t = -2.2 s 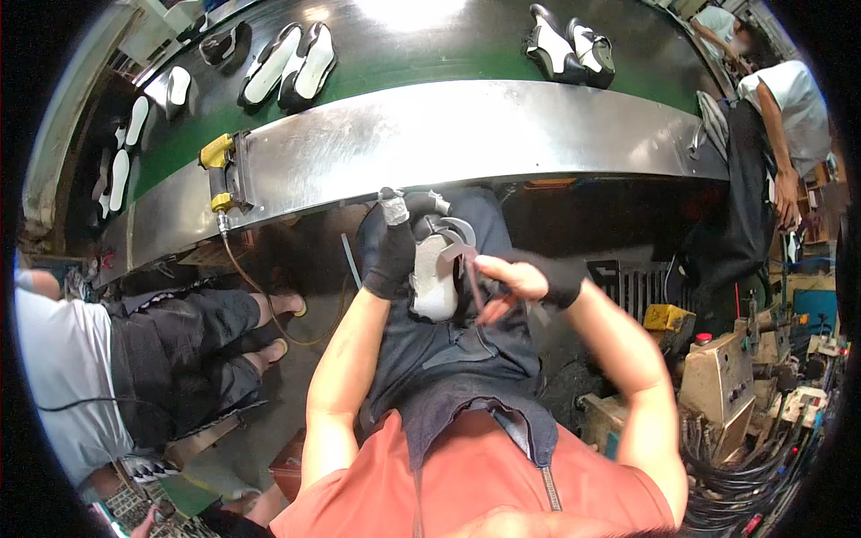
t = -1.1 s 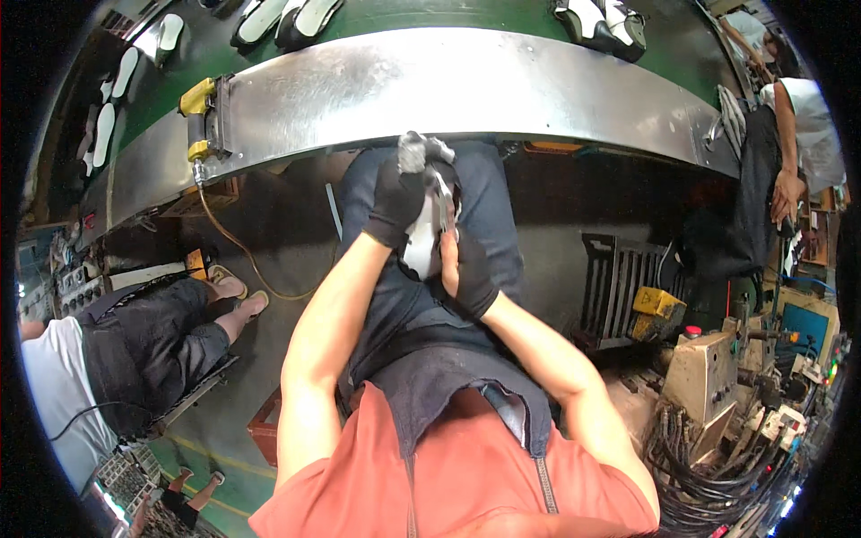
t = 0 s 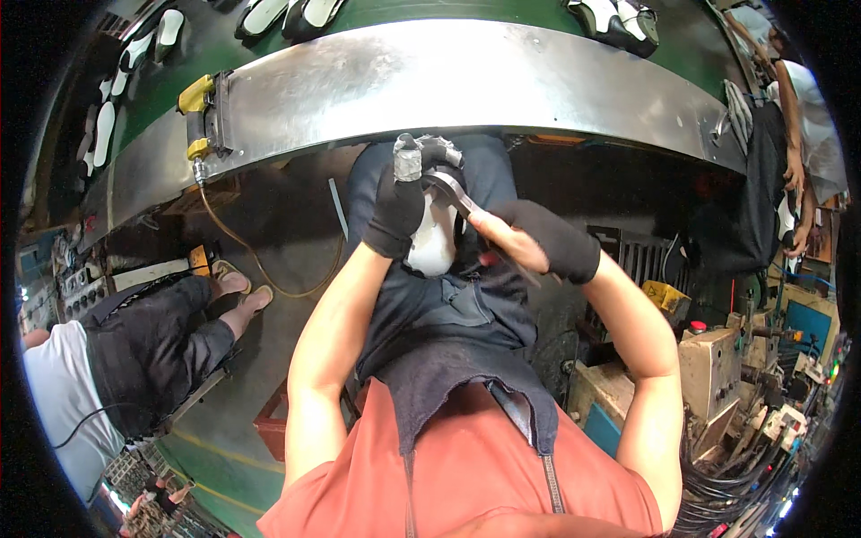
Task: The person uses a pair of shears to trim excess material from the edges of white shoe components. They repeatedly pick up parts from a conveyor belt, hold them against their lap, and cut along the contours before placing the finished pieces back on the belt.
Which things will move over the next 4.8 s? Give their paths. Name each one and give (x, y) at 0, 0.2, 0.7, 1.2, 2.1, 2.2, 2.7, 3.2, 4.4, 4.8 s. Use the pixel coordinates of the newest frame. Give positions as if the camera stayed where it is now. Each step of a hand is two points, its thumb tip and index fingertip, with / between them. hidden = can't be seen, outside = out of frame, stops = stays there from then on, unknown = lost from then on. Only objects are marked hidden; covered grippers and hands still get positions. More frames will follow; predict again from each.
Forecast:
metal pincer shears: (464, 204) (447, 218) hidden hidden (471, 224) (456, 249) (442, 269) (480, 252) (452, 300) (456, 330)
black and white shoe: (433, 222) (431, 216) (441, 298) (448, 278) (439, 243) (440, 238) (439, 236) (446, 237) (454, 227) (453, 231)
left hand: (412, 143)/(452, 159) (413, 155)/(450, 165) (394, 300)/(418, 252) (407, 262)/(429, 231) (427, 278)/(418, 239) (433, 278)/(412, 239) (434, 277)/(408, 233) (441, 215)/(413, 193) (445, 277)/(437, 257) (462, 289)/(434, 249)
right hand: (474, 216)/(479, 243) (448, 246)/(445, 256) (476, 368)/(469, 339) (471, 346)/(461, 317) (481, 234)/(484, 256) (468, 262)/(482, 274) (451, 287)/(457, 294) (486, 264)/(500, 273) (466, 307)/(473, 294) (462, 330)/(471, 311)

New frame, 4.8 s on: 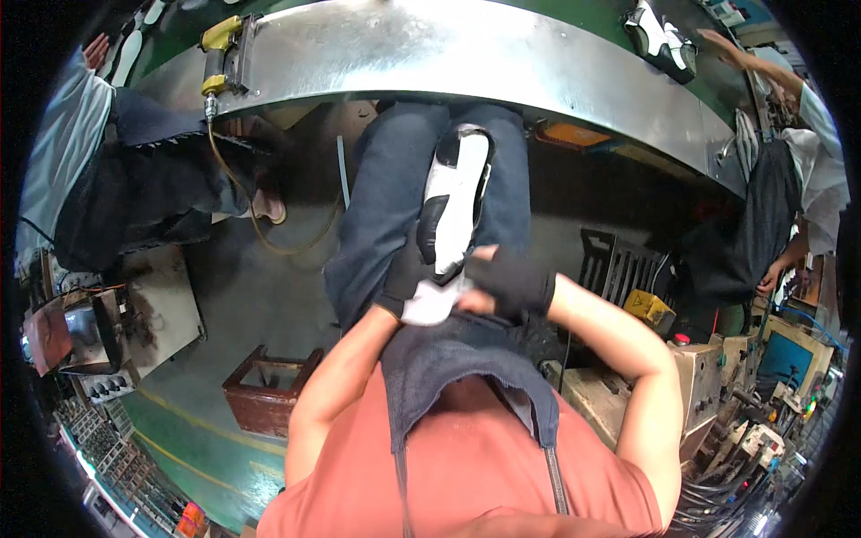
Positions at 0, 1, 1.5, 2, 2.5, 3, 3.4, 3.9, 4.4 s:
metal pincer shears: (451, 293) (457, 235) (487, 233) (490, 216) (490, 215) (482, 230) (510, 231) (474, 210) (518, 242)
black and white shoe: (455, 199) (454, 182) (455, 178) (460, 183) (465, 189) (464, 183) (463, 190) (465, 195) (477, 126)
left hand: (458, 258)/(433, 216) (441, 248)/(419, 206) (440, 212)/(427, 185) (423, 164)/(446, 183) (431, 173)/(460, 177) (454, 185)/(432, 156) (449, 182)/(445, 164) (445, 249)/(451, 189) (479, 143)/(461, 102)
right hand: (457, 293)/(467, 276) (473, 244)/(494, 241) (503, 240)/(529, 257) (501, 222)/(502, 240) (502, 230)/(509, 241) (502, 251)/(525, 244) (525, 254)/(537, 265) (494, 221)/(510, 220) (517, 256)/(499, 279)

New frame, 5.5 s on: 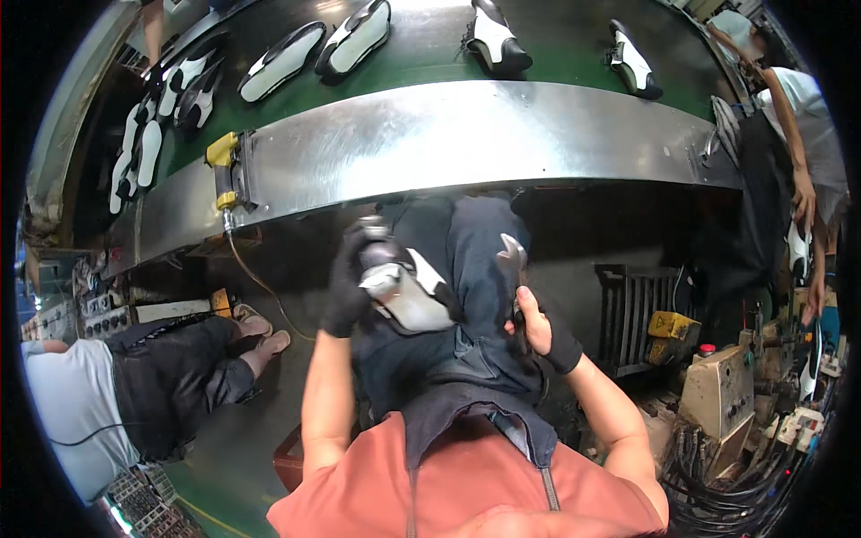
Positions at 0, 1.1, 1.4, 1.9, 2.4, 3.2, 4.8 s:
metal pincer shears: (514, 272) (463, 276) (465, 268) (455, 275) (457, 268) (460, 257) (481, 304)
black and white shoe: (404, 285) (435, 279) (446, 277) (436, 283) (437, 341) (440, 295) (450, 288)
left hand: (395, 275)/(382, 234) (414, 221)/(441, 222) (434, 224)/(459, 223) (419, 239)/(455, 240) (412, 301)/(428, 286) (436, 282)/(420, 257) (453, 318)/(445, 292)
right hand: (520, 290)/(507, 315) (473, 297)/(462, 304) (478, 282)/(468, 307) (467, 301)/(470, 321) (470, 388)/(459, 375) (464, 261)/(454, 286) (489, 313)/(501, 325)

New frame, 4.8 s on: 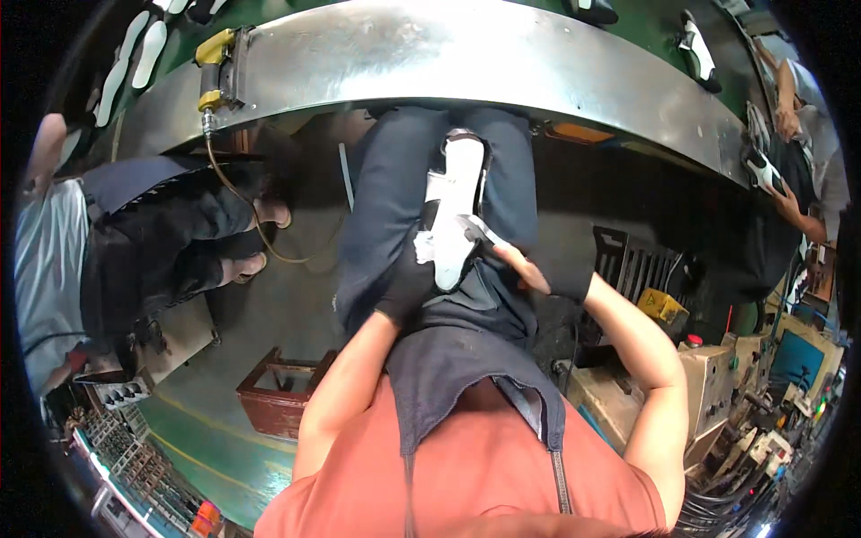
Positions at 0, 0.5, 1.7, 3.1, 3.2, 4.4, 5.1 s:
metal pincer shears: (484, 235) (452, 265) (467, 258) (498, 212) (500, 215) (465, 260) (519, 190)
black and white shoe: (455, 208) (459, 199) (474, 206) (478, 193) (476, 194) (468, 207) (471, 217)
left hand: (448, 247)/(442, 218) (449, 260)/(442, 234) (464, 266)/(430, 218) (465, 194)/(448, 165) (462, 192)/(444, 164) (467, 253)/(450, 183) (483, 239)/(454, 174)
right hand: (494, 247)/(502, 263) (468, 282)/(486, 276) (485, 265)/(505, 269) (516, 231)/(529, 228) (520, 232)/(535, 230) (484, 269)/(508, 254) (531, 206)/(522, 239)

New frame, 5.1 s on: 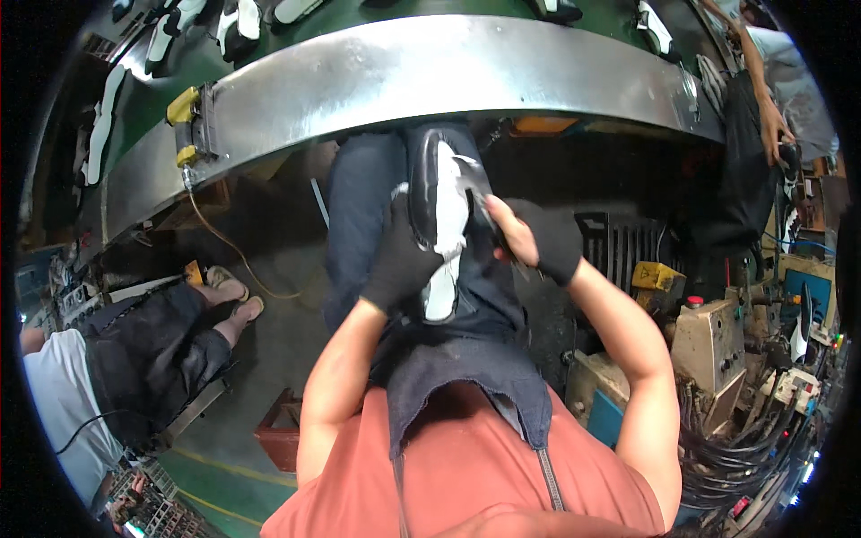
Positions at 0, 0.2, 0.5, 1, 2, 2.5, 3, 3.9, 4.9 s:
metal pincer shears: (479, 191) (509, 228) (482, 229) (471, 199) (438, 215) (455, 213) (438, 205) (433, 190) (420, 179)
black and white shoe: (441, 226) (444, 176) outside (506, 2) stops
black and white shoe: (379, 3) (379, 3) (379, 3) outside (410, 207) (420, 204) (415, 203) (410, 202) (411, 227)
left hand: (455, 244)/(416, 189) (459, 193)/(425, 143) outside outside (383, 140)/(421, 155) (403, 144)/(433, 154) (404, 138)/(427, 145) (396, 140)/(431, 154) (390, 201)/(375, 180)
right hand: (493, 204)/(492, 237) (515, 240)/(493, 261) (492, 226)/(476, 242) (483, 196)/(466, 228) (461, 226)/(429, 253) (473, 222)/(448, 230) (442, 221)/(437, 235) (442, 215)/(450, 244) (429, 177)/(430, 221)

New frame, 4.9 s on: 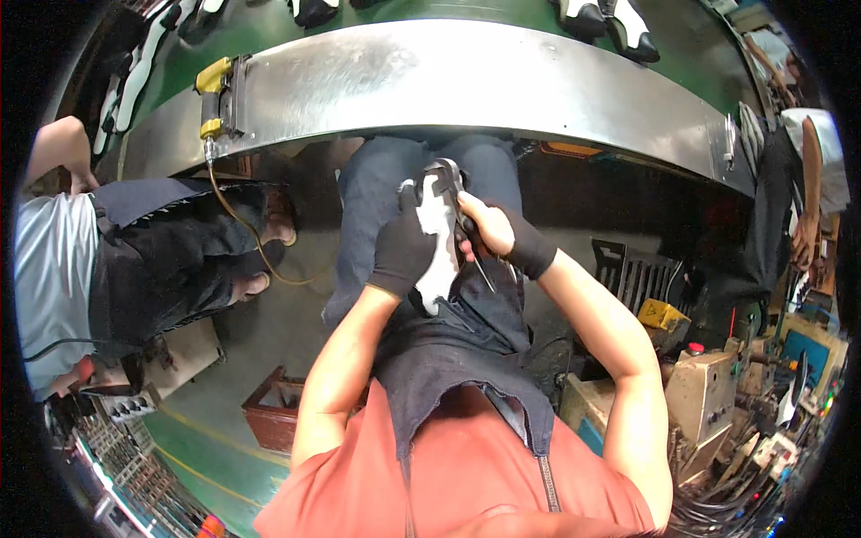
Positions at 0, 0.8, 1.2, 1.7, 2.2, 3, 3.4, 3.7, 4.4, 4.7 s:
metal pincer shears: (455, 195) (450, 259) (484, 251) (468, 290) (485, 278) (502, 293) (507, 283) (463, 283) (480, 266) (448, 287)
black and white shoe: (436, 239) (449, 231) (453, 233) (448, 236) (455, 229) (442, 251) (459, 231) (468, 230) (464, 208) (450, 214)
left hand: (420, 210)/(407, 185) (438, 263)/(417, 226) (441, 222)/(423, 195) (413, 280)/(432, 271) (444, 265)/(442, 245) (417, 313)/(404, 259) (439, 265)/(433, 234) (450, 287)/(428, 252) (450, 245)/(423, 209) (421, 237)/(417, 207)
right hand: (465, 195)/(458, 239) (454, 283)/(462, 278) (492, 257)/(491, 277) (481, 296)/(489, 306) (495, 298)/(505, 294) (526, 309)/(538, 306) (520, 302)/(524, 309) (481, 290)/(503, 288) (498, 285)/(520, 285) (465, 316)/(477, 299)

